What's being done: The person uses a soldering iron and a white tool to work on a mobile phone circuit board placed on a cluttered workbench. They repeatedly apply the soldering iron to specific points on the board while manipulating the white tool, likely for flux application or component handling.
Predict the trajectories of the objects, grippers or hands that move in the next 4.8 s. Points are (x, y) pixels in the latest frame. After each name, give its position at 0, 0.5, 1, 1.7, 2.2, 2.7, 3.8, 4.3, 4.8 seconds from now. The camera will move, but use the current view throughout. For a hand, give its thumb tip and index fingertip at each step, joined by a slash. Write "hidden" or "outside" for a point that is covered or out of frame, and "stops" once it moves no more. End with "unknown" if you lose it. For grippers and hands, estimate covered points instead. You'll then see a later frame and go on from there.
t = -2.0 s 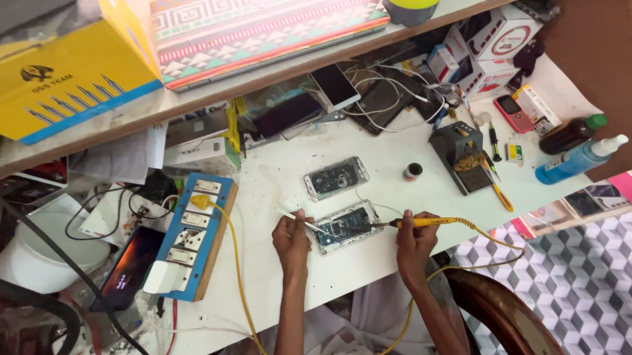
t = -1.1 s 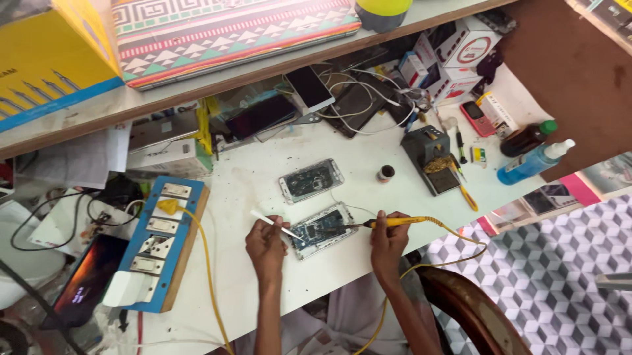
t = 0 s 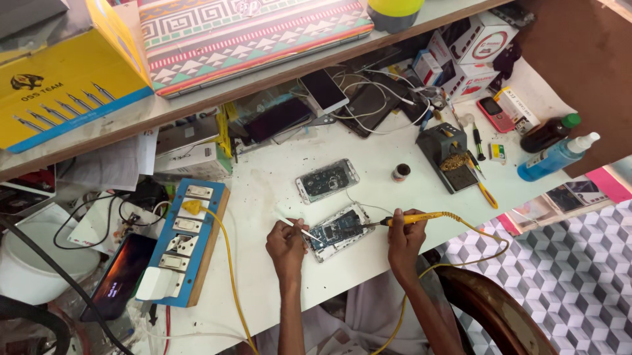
yellow soldering iron: (404, 220) (403, 214) (394, 217) (382, 221) stops
thin white tool: (296, 228) (293, 221) (299, 230) (288, 220) stops
opened phone with exposed blue circuit board: (339, 232) (339, 232) (339, 232) (327, 224) (323, 218) stops
left hand: (301, 221)/(303, 226) (297, 215)/(299, 217) (302, 225)/(304, 227) (291, 216)/(293, 216) stops
right hand: (398, 211)/(402, 216) (397, 206)/(401, 212) (389, 208)/(393, 212) (378, 212)/(380, 216) (379, 212)/(383, 216) (378, 209)/(383, 214) (384, 211)/(387, 214) stops

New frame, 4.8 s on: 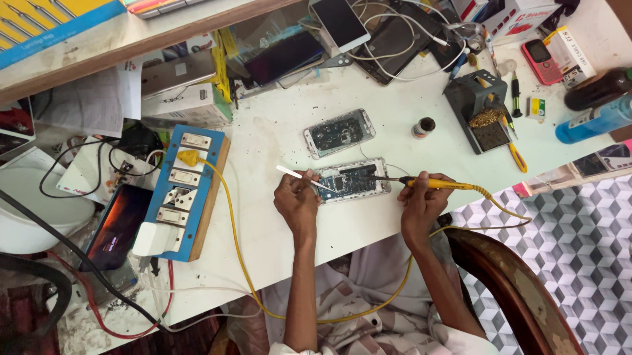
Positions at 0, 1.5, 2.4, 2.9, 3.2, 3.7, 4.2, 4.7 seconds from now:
right hand: (425, 173)/(427, 179) (422, 174)/(423, 179) (413, 174)/(415, 177) (414, 173)/(417, 177) (415, 172)/(416, 176) (412, 170)/(413, 174) (413, 170)/(415, 173) (416, 169)/(419, 171)

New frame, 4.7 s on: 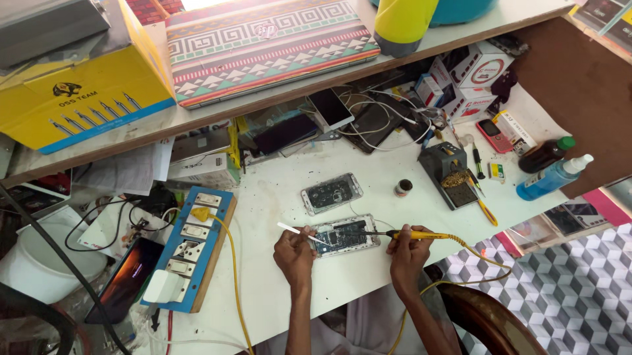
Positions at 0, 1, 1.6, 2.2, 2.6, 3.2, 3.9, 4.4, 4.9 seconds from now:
left hand: (306, 231)/(308, 231) (306, 232)/(310, 234) (312, 228)/(315, 233) (311, 230)/(312, 244) (312, 236)/(314, 236) stops

